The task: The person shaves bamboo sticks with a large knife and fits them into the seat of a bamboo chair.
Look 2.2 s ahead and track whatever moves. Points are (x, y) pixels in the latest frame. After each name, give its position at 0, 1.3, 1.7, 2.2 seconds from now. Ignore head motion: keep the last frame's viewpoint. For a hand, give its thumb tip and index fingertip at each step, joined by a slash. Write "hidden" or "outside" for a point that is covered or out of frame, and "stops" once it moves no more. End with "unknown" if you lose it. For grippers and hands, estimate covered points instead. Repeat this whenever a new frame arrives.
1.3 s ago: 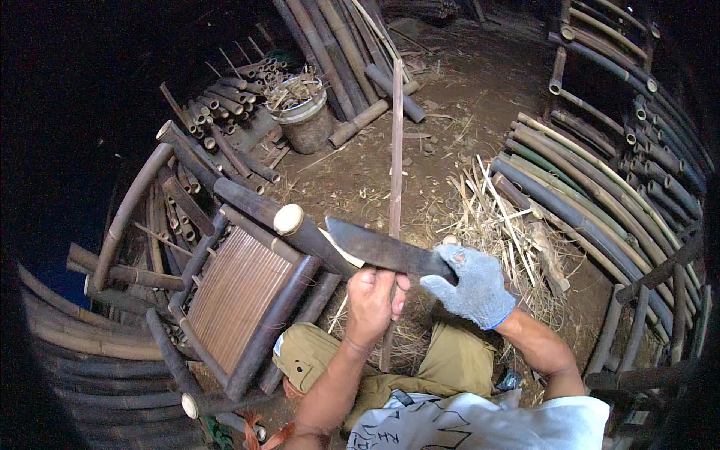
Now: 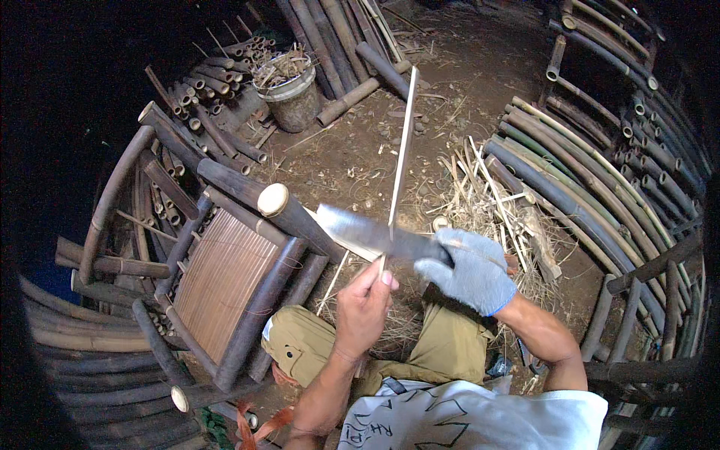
large knife with wooden handle: (388, 240) (455, 184) (415, 157) (377, 228)
long thin bamboo strip: (393, 220) (390, 281) (376, 256) (375, 248)
left hand: (390, 276)/(395, 272) (377, 289)/(369, 264) (366, 310)/(373, 291) (371, 306)/(371, 288)
right hand: (423, 259)/(442, 245) (417, 215)/(418, 225) (424, 202)/(439, 201) (406, 255)/(429, 242)

